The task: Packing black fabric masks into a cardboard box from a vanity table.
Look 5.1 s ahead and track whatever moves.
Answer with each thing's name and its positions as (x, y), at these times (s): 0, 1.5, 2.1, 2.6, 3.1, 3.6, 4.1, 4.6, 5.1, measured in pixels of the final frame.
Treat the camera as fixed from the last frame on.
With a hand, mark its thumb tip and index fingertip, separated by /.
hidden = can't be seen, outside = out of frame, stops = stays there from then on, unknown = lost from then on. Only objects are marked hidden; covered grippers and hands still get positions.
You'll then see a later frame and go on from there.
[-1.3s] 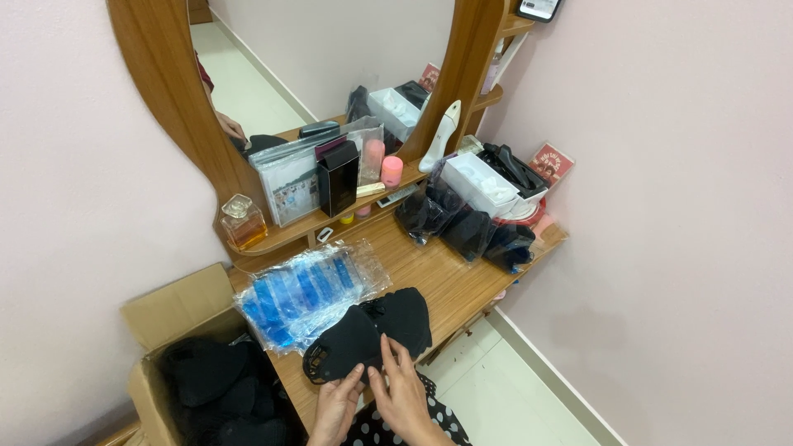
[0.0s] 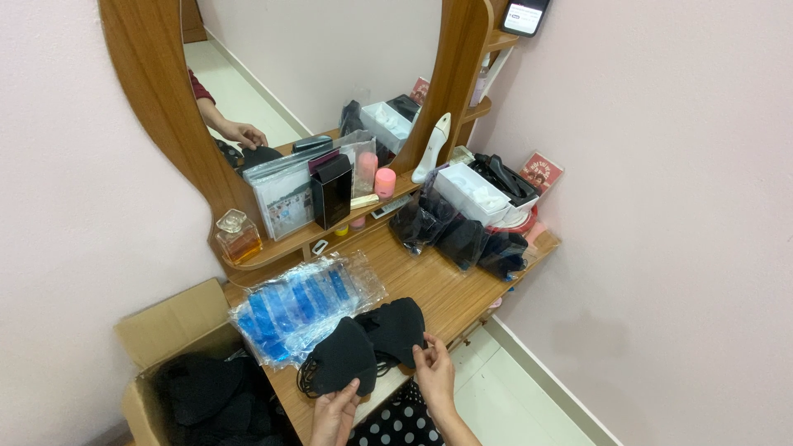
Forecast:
black fabric mask: (343, 357) (345, 355) (348, 352) (359, 345) (397, 325) stops
left hand: (354, 381)/(343, 363) (358, 378)/(354, 369) (360, 380)/(346, 373) (358, 382)/(349, 364) (354, 380)/(342, 359) (355, 380)/(344, 361) (354, 378)/(344, 358) (358, 378)/(355, 365) (359, 377)/(356, 378)
right hand: (417, 345)/(420, 335) (369, 377)/(378, 345) (374, 374)/(372, 371) (388, 362)/(382, 358) (418, 341)/(419, 338) (408, 349)/(415, 329) (406, 351)/(416, 329) (372, 372)/(378, 341) (365, 380)/(368, 352)

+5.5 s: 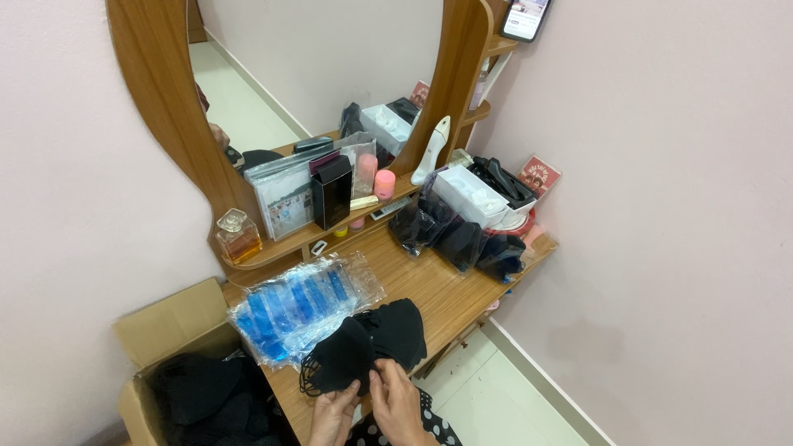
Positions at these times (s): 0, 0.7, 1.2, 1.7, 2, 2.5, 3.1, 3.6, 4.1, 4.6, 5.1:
black fabric mask: (347, 352) (395, 329) (398, 331) (397, 331) (397, 330) (400, 328) (400, 328) (400, 328) (400, 328) hidden hidden
black fabric mask: hidden (340, 358) (343, 358) (343, 358) (343, 358) (345, 356) (343, 353) (345, 351) (348, 350) (395, 320) (397, 330)
right hand: (374, 373)/(372, 370) (411, 341)/(415, 334) (415, 344)/(420, 329) (414, 347)/(418, 333) (414, 347)/(417, 333) (386, 358)/(381, 348) (363, 382)/(372, 346) (367, 373)/(366, 361) (372, 373)/(367, 368) (415, 339)/(412, 334) (410, 350)/(420, 326)

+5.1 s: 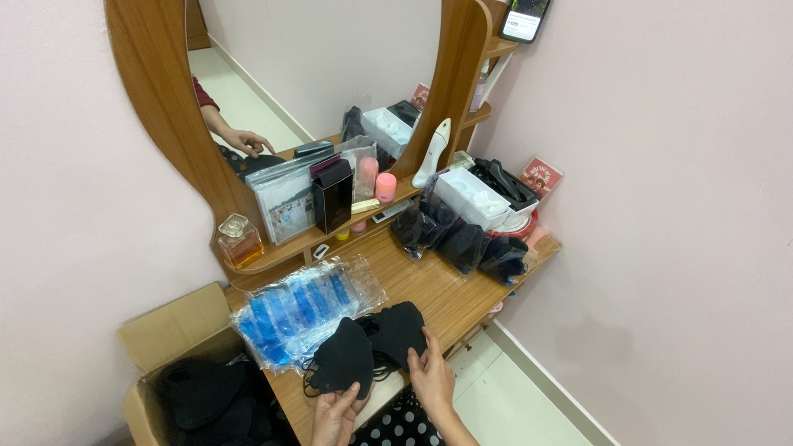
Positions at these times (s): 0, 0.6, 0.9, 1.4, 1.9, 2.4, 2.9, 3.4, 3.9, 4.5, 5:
black fabric mask: (343, 358) (346, 354) (345, 353) (345, 354) (358, 346) (397, 328) (398, 329) (398, 329) (402, 328) hidden hidden
black fabric mask: hidden hidden hidden hidden (336, 370) (339, 355) (340, 354) (342, 353) (339, 355) (393, 323) (397, 329)
left hand: (357, 383)/(346, 362) (361, 381)/(353, 365) (361, 379)/(357, 378) (360, 383)/(351, 369) (359, 381)/(347, 367) (351, 381)/(342, 363) (352, 379)/(345, 368) (354, 380)/(344, 364) (356, 379)/(351, 365) (360, 381)/(349, 355) (358, 382)/(350, 356)
right hand: (412, 351)/(423, 328) (374, 373)/(375, 351) (365, 385)/(373, 348) (367, 375)/(368, 373) (385, 360)/(383, 355) (414, 344)/(414, 338) (414, 346)/(422, 324) (413, 348)/(422, 324) (361, 374)/(364, 362) (405, 338)/(407, 334) (412, 334)/(432, 318)

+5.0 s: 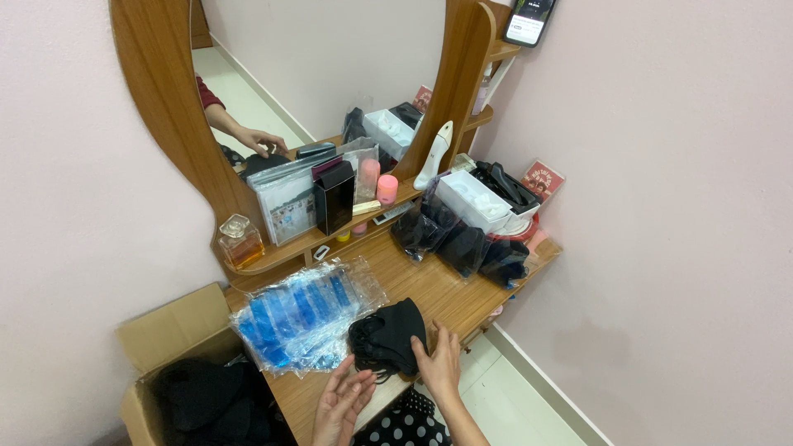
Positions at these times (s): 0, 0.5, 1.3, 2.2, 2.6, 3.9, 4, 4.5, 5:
stack of black fabric masks: (388, 338) (390, 343) (400, 360) (385, 365) (373, 370) stops
left hand: (359, 384)/(351, 357) (356, 382)/(337, 354) (340, 375)/(324, 352) (376, 367)/(350, 315) (365, 370)/(358, 337) (378, 384)/(375, 333) (378, 383)/(379, 334) (371, 387)/(377, 337) (368, 389)/(381, 338)
right hand: (413, 336)/(433, 320) (411, 341)/(429, 320) (420, 358)/(434, 348) (396, 371)/(403, 347) (382, 376)/(392, 348) (382, 380)/(383, 348) (382, 382)/(385, 348) (388, 381)/(394, 337) (382, 384)/(382, 348)

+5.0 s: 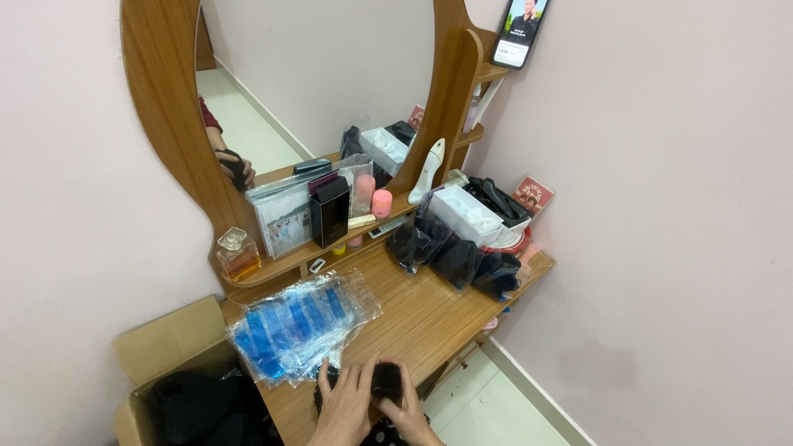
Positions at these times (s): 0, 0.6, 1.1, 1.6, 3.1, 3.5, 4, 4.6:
stack of black fabric masks: (369, 382) (371, 383) (377, 374) (374, 379) (415, 367) (423, 366) (432, 362) (420, 370)
clear plastic bag with blue strip: hidden hidden hidden hidden (307, 326) (314, 340) (347, 377) (343, 381)
left hand: (363, 407)/(376, 354) (361, 407)/(378, 353) (372, 392)/(357, 344) (339, 362)/(364, 355) (282, 318)/(277, 301) (320, 367)/(329, 335) (380, 394)/(369, 375) (369, 388)/(370, 382)
right hand: (377, 400)/(377, 363) (380, 402)/(377, 360) (382, 386)/(387, 354) (380, 386)/(377, 362) (422, 368)/(423, 361) (431, 366)/(431, 362) (439, 363)/(441, 353) (423, 374)/(424, 362)

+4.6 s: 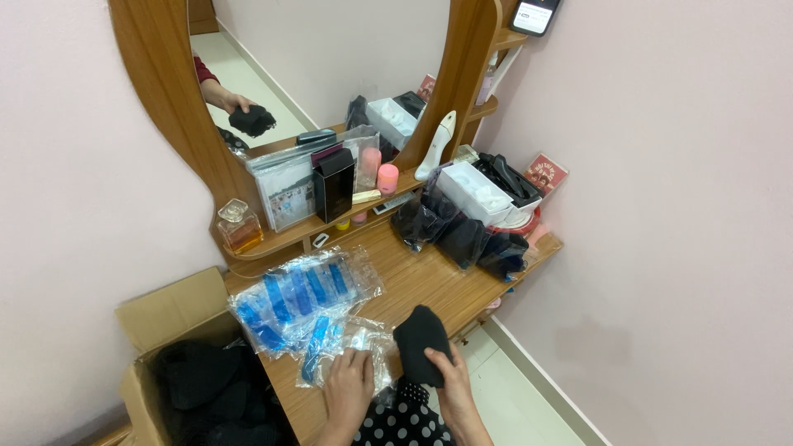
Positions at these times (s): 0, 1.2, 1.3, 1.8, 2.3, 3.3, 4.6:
stack of black fabric masks: (423, 346) (406, 356) (406, 357) (397, 369) (393, 369) (392, 370) (381, 379)
clear plastic bag with blue strip: (346, 353) (372, 352) (374, 353) (369, 356) (359, 350) (354, 354) (383, 379)
left hand: (372, 361)/(372, 355) (402, 377)/(404, 361) (402, 383)/(408, 367) (380, 366)/(371, 334) (376, 372)/(371, 355) (373, 374)/(363, 354) (354, 368)/(357, 360)
right hand: (426, 350)/(427, 338) (407, 348)/(404, 346) (407, 350)/(406, 348) (401, 356)/(398, 357) (405, 353)/(403, 349) (408, 371)/(393, 356) (399, 386)/(388, 356)

